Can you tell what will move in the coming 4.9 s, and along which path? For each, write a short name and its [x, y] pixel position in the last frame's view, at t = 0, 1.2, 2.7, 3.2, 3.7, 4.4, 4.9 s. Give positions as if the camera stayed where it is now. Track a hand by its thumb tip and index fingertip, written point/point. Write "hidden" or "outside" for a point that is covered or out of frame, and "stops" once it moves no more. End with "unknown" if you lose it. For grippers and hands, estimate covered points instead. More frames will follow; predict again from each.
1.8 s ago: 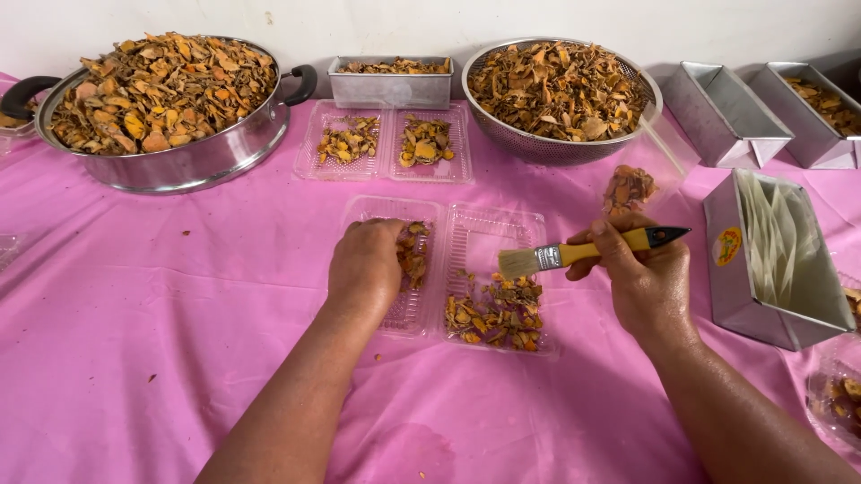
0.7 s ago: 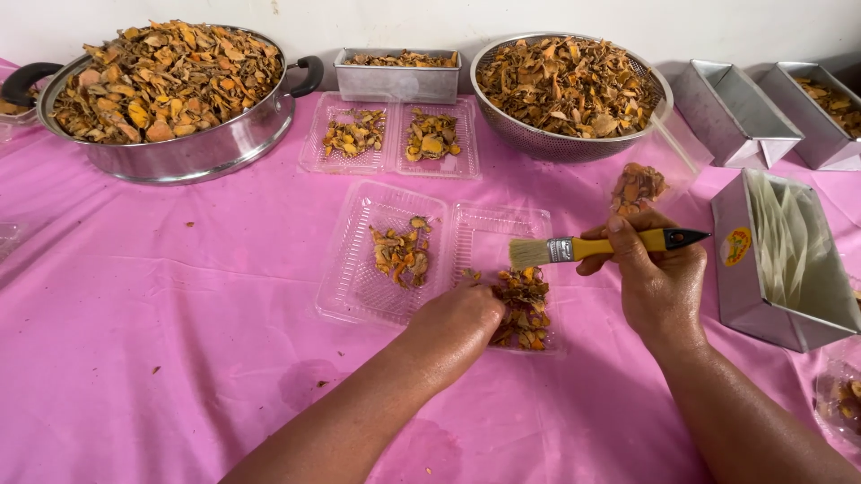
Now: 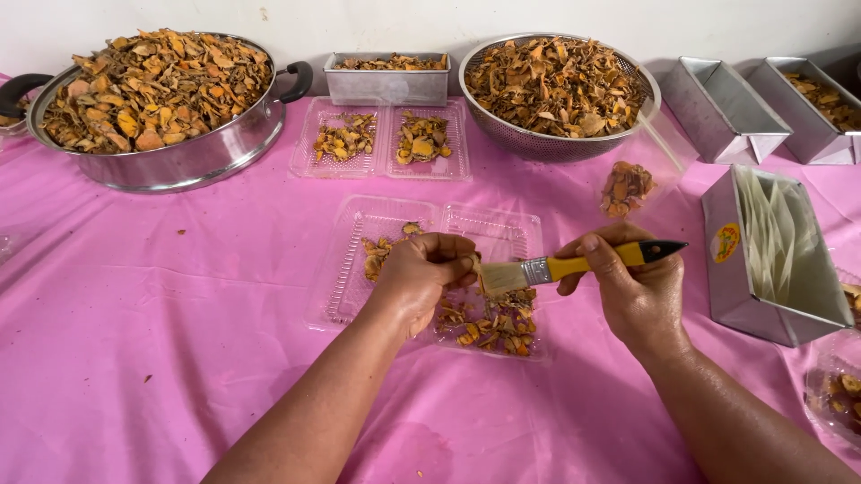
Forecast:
yellow-handled paintbrush: [580, 265] [598, 244] [600, 236] [582, 249] [563, 261] [574, 261] [576, 269]
thin dried turmeric slice: hidden hidden hidden hidden hidden [476, 298] [476, 253]
left hand: [474, 264]/[472, 247] [489, 312]/[508, 305] [405, 257]/[426, 231] [474, 314]/[485, 317] [475, 334]/[486, 328] [478, 311]/[489, 304] [486, 276]/[479, 260]
right hand: [583, 235]/[574, 251] [604, 215]/[596, 232] [609, 219]/[599, 226] [575, 225]/[567, 235] [551, 249]/[552, 256] [564, 246]/[556, 248] [571, 239]/[563, 256]

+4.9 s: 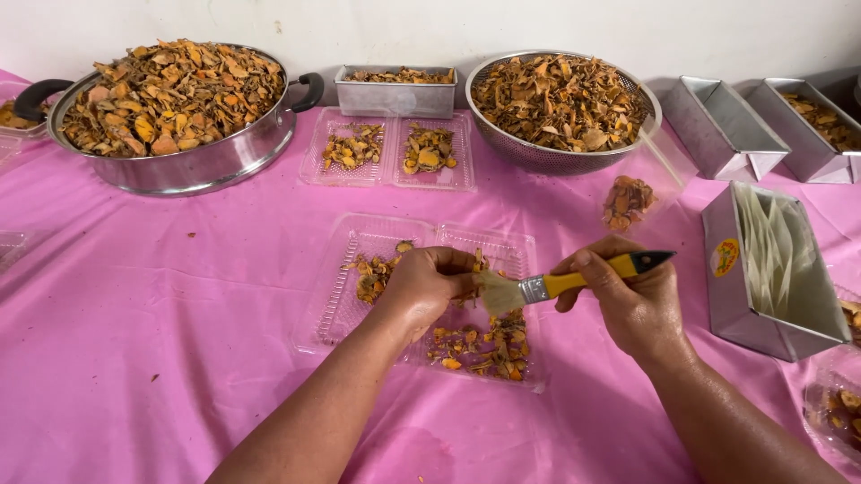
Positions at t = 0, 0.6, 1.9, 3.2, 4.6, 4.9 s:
yellow-handled paintbrush: [577, 280] [575, 277] [580, 260] [564, 270] [586, 267] [586, 261]
thin dried turmeric slice: [479, 262] [477, 254] [439, 225] hidden hidden hidden
left hand: [488, 285]/[482, 269] [488, 269]/[482, 259] [441, 253]/[442, 231] [533, 372]/[539, 346] [478, 288]/[481, 283] [480, 293]/[485, 286]
right hand: [573, 250]/[564, 267] [576, 245]/[574, 264] [580, 232]/[576, 245] [551, 256]/[549, 261] [601, 250]/[580, 254] [593, 251]/[581, 250]

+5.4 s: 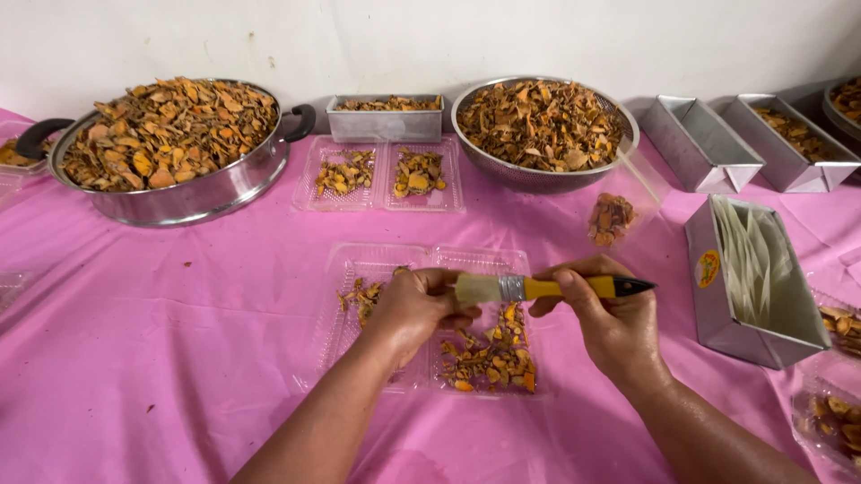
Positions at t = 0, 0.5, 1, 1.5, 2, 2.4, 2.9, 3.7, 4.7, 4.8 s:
yellow-handled paintbrush: [553, 288] [570, 274] [576, 272] [573, 276] [566, 288] [562, 289] [584, 269] [574, 277] [586, 281] [589, 278]
small dried turmeric slice: hidden hidden hidden hidden [474, 305] [465, 284] [486, 294] hidden hidden hidden
left hand: [469, 299]/[469, 283] [454, 271]/[452, 254] [473, 342]/[496, 327] [487, 369]/[493, 366] [477, 302]/[472, 286] [467, 286]/[466, 274] [477, 289]/[476, 278] [447, 296]/[451, 282] [412, 249]/[435, 234] [417, 236]/[430, 236]
right hand: [545, 272]/[540, 275] [567, 246]/[556, 257] [574, 245]/[566, 262] [572, 248]/[567, 264] [567, 263]/[554, 276] [564, 267]/[550, 276] [596, 244]/[581, 258] [572, 257]/[561, 267] [579, 251]/[568, 269] [584, 251]/[573, 266]

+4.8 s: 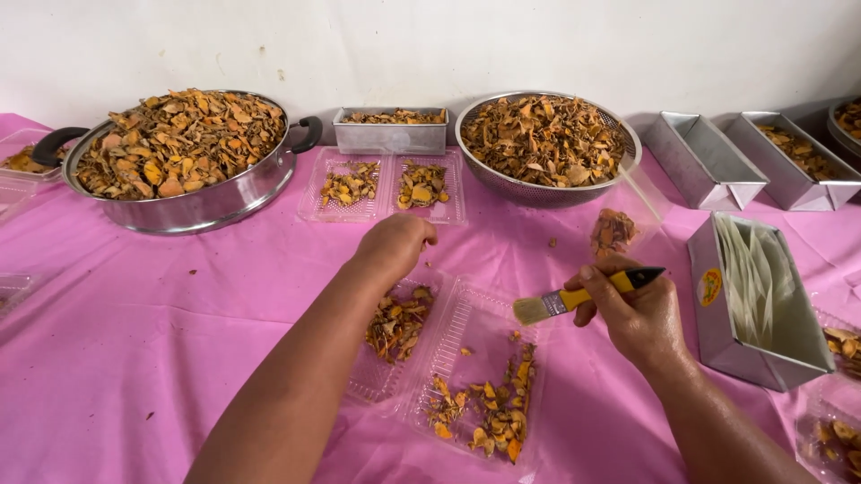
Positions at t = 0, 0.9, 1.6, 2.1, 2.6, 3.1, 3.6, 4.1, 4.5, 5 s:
yellow-handled paintbrush: [588, 294] [563, 301] [560, 286] [548, 291] stops
left hand: [418, 248]/[431, 249] [467, 304]/[465, 294] [481, 335]/[493, 326] [488, 315]/[491, 302] [502, 328]/[505, 327] [496, 331]/[508, 314] [485, 364]/[505, 352] [488, 359]/[501, 348] [508, 346]/[515, 345] [495, 375]/[518, 370]
right hand: [582, 268]/[572, 283] [552, 288]/[546, 288] [551, 279]/[549, 277] [533, 289]/[536, 287] [534, 289]/[537, 287] [530, 291]/[535, 287] stops

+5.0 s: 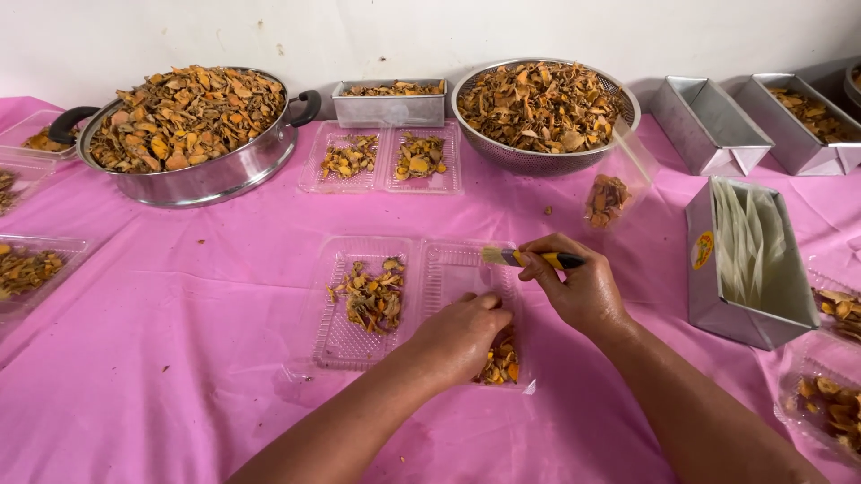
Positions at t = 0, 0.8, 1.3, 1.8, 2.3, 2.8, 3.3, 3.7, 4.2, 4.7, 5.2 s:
yellow-handled paintbrush: [533, 258] [530, 257] [532, 258] [535, 256] [552, 251] [553, 271] [551, 262] [542, 265] [550, 258] [537, 280] [557, 254]
round dried turmeric slice: hidden hidden hidden [472, 317] [460, 281] [459, 270] [456, 267] [455, 276] [452, 261] stops
left hand: [482, 333]/[505, 330] [503, 359]/[511, 352] [467, 350]/[479, 343] [466, 323]/[483, 324] [461, 292]/[469, 271] [459, 276]/[464, 262] [458, 274]/[462, 257] [462, 295]/[466, 281] [451, 270]/[457, 260] [458, 269]/[464, 257] [453, 275]/[457, 255]
right hand: [519, 256]/[521, 255] [518, 257]/[521, 255] [519, 256]/[523, 253] [523, 253]/[526, 251] [545, 237]/[536, 240] [560, 253]/[549, 260] [568, 245]/[555, 254] [559, 253]/[550, 258] [556, 247]/[549, 250] [553, 256]/[544, 269] [565, 239]/[555, 247]

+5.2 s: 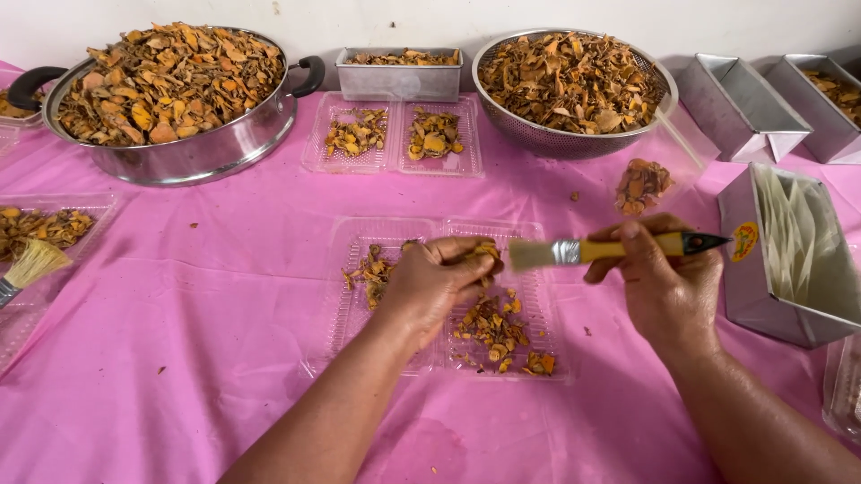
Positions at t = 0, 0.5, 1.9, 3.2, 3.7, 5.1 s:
yellow-handled paintbrush: [615, 249] [616, 240] [575, 256] [595, 276] [601, 275] [616, 248]
small dried turmeric slice: hidden hidden hidden hidden [489, 307] [507, 261]
left hand: [488, 268]/[489, 245] [364, 291]/[392, 293] [510, 340]/[514, 335] [497, 308]/[503, 295] [496, 301]/[495, 285] [499, 279]/[502, 264]
right hand: [627, 232]/[611, 241] [625, 219]/[614, 230] [569, 244]/[567, 247] [604, 264]/[592, 261] [608, 265]/[598, 260] [639, 223]/[618, 235]

